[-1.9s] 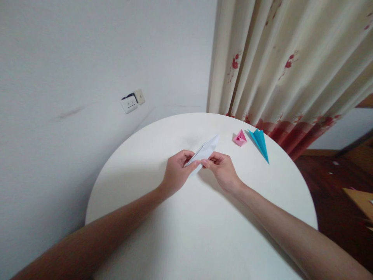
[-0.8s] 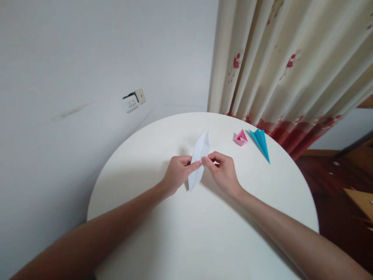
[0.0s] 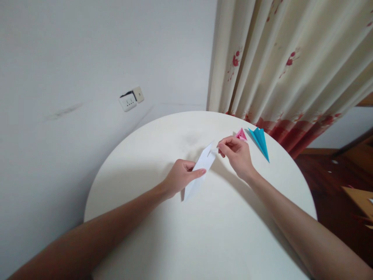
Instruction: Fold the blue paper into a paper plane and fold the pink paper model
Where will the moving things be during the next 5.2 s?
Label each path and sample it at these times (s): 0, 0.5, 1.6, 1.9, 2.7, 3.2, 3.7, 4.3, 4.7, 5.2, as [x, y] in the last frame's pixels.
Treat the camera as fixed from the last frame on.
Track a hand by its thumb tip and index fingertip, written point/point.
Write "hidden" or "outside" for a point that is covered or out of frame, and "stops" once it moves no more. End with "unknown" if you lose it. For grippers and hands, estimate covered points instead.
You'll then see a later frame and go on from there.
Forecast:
left hand: [207, 171]/[198, 179] [207, 171]/[197, 179] [196, 159]/[201, 156] [196, 162]/[201, 155] [199, 160]/[199, 163] [195, 157]/[198, 156] [198, 160]/[201, 159] [201, 159]/[199, 152] [199, 160]/[198, 160] [197, 160]/[196, 167]
right hand: [218, 144]/[219, 147] [212, 150]/[216, 148] [209, 154]/[207, 156] [209, 159]/[206, 155] [204, 159]/[206, 163] [201, 162]/[198, 156] [204, 160]/[199, 160] [204, 157]/[203, 159] [206, 157]/[205, 159] [206, 162]/[204, 163]

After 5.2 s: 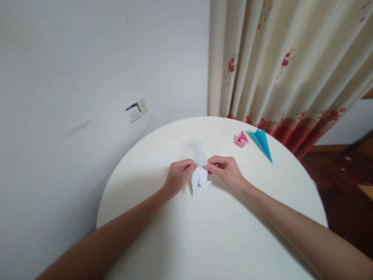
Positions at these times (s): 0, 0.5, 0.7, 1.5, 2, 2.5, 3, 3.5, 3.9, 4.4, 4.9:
white folded paper model: [200, 170] [200, 170] [201, 168] [201, 172] [205, 169] [202, 171] [201, 163] [196, 163] [198, 164] [199, 159] [201, 166]
left hand: [198, 164]/[198, 172] [197, 162]/[195, 167] [199, 163]/[195, 164] [199, 169]/[202, 161] [203, 173]/[203, 161] [204, 172]/[205, 160] [199, 163]/[196, 172] [195, 161]/[196, 166] [197, 163]/[197, 166] [202, 168]/[202, 166] [204, 168]/[201, 172]
right hand: [205, 167]/[205, 167] [205, 162]/[208, 166] [204, 163]/[209, 164] [208, 171]/[203, 159] [206, 167]/[204, 162] [205, 173]/[201, 161] [203, 164]/[205, 170] [201, 171]/[203, 164] [202, 169]/[205, 163] [204, 165]/[208, 160] [203, 165]/[205, 170]

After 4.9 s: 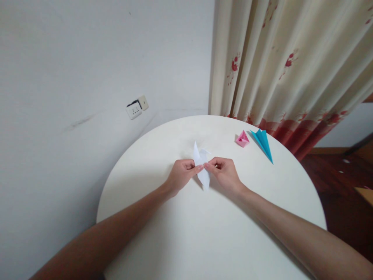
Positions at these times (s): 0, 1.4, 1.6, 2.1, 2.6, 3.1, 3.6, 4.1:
white folded paper model: [202, 164] [202, 163] [206, 160] [203, 162] [205, 169] [207, 169] [224, 140] [225, 138]
left hand: [205, 167]/[202, 171] [207, 164]/[204, 166] [204, 161]/[206, 168] [201, 162]/[203, 168] [203, 165]/[203, 166] [188, 151]/[191, 151] [185, 151]/[190, 152] [188, 153]/[192, 152]
right hand: [204, 164]/[206, 169] [201, 167]/[205, 161] [202, 163]/[204, 162] [207, 161]/[209, 168] [209, 165]/[210, 166] [213, 159]/[216, 163] [229, 132]/[230, 133] [240, 125]/[234, 121]

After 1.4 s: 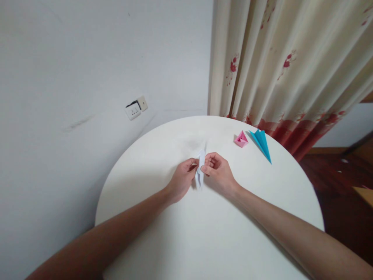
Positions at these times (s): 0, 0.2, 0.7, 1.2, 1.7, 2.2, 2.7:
white folded paper model: [200, 165] [205, 162] [201, 164] [204, 170] [206, 170] [223, 141] [224, 139]
left hand: [206, 166]/[203, 167] [202, 162]/[205, 169] [199, 164]/[201, 169] [202, 167]/[202, 168] [187, 153]/[189, 152] [184, 152]/[188, 153] [187, 154]/[191, 153]
right hand: [199, 169]/[204, 163] [201, 164]/[203, 164] [206, 163]/[208, 169] [208, 166]/[209, 167] [212, 160]/[215, 164] [228, 133]/[228, 134] [238, 125]/[232, 122]

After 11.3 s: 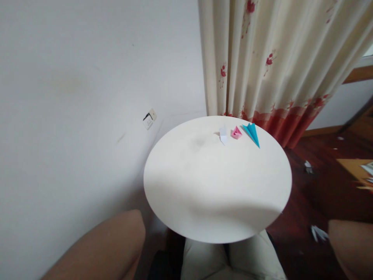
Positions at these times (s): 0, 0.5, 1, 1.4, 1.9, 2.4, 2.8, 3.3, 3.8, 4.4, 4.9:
white folded paper model: [223, 136] [223, 136] [223, 136] [223, 136] [223, 136] [223, 136] [224, 135] [212, 146] [213, 161] [208, 164] [210, 154]

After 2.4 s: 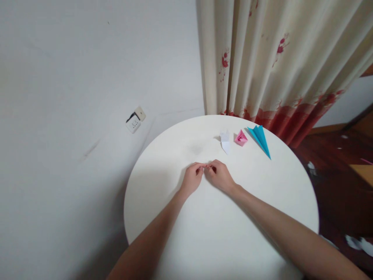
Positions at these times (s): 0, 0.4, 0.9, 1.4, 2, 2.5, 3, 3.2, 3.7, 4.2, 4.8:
white folded paper model: [225, 141] [226, 141] [212, 158] [213, 180] [208, 184] [210, 170] [209, 167] [208, 170] stops
left hand: [202, 168]/[208, 167] [201, 166]/[206, 166] [195, 159]/[194, 154] [204, 168]/[205, 164] [200, 162]/[203, 167] [202, 162]/[208, 164] [211, 170]/[207, 179] [205, 165]/[205, 177] [208, 166]/[208, 170] [207, 166]/[205, 170] [202, 164]/[201, 163]
right hand: [209, 167]/[206, 170] [229, 138]/[231, 131] [216, 148]/[218, 152] [207, 167]/[212, 173] [205, 171]/[211, 177] [213, 160]/[217, 167] [212, 159]/[216, 167] [210, 163]/[214, 171] [208, 167]/[210, 166] [207, 168]/[211, 167] [207, 166]/[209, 170]

